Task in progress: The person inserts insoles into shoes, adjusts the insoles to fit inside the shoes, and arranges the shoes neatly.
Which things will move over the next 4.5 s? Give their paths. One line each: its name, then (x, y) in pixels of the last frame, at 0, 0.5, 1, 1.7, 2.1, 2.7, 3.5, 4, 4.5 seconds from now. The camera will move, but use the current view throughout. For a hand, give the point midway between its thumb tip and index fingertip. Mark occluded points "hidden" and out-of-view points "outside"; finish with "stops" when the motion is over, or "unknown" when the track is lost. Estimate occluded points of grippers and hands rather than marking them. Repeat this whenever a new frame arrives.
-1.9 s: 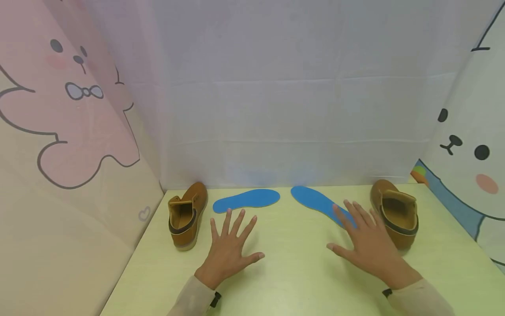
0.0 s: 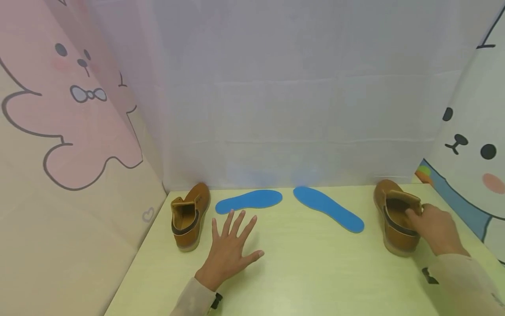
brown leather shoe: (398, 217) (398, 217) (397, 217) (399, 212) (381, 212) (342, 224) (304, 235) (296, 237) (295, 237)
right hand: (416, 215) (420, 218) (420, 217) (425, 214) (405, 212) (359, 215) (318, 223) (308, 225) (306, 226)

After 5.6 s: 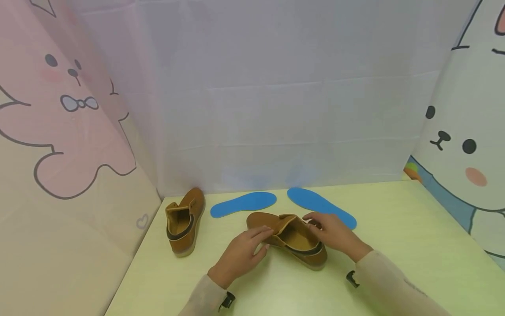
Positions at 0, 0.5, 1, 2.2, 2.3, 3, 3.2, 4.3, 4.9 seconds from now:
left hand: (270, 238) (273, 242) (269, 250) (278, 248) (277, 251) (283, 239) (279, 233) (270, 233) (275, 234)
right hand: (304, 223) (296, 216) (298, 210) (296, 215) (297, 214) (297, 212) (298, 213) (298, 215) (296, 208)

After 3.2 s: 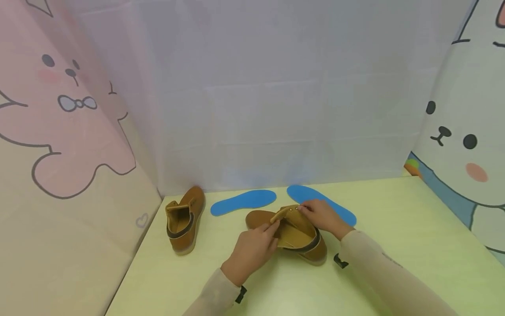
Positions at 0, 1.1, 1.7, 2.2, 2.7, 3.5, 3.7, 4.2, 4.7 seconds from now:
right hand: (297, 210) (298, 213) (295, 206) (297, 208) (297, 209) (298, 210) (313, 201) (323, 204) (322, 210)

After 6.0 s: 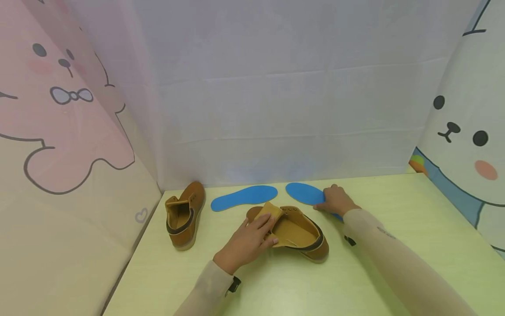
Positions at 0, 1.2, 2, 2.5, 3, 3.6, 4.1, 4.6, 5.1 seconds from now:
blue insole: (320, 198) (321, 193) (315, 196) (315, 205) (314, 215) (305, 222) (297, 221) (293, 221) (289, 220)
right hand: (320, 203) (322, 196) (316, 199) (319, 210) (318, 218) (315, 227) (307, 228) (301, 228) (296, 228)

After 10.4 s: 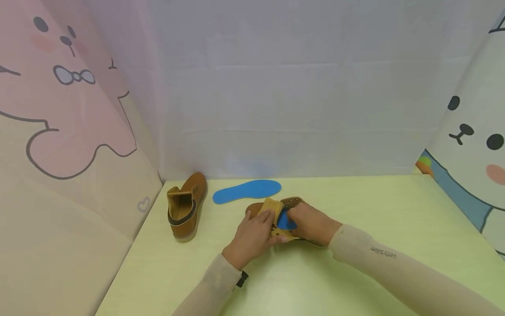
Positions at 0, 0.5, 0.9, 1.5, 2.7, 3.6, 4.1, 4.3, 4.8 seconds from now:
right hand: (292, 230) (292, 230) (293, 230) (299, 232) (301, 231) (305, 232) (307, 233) stops

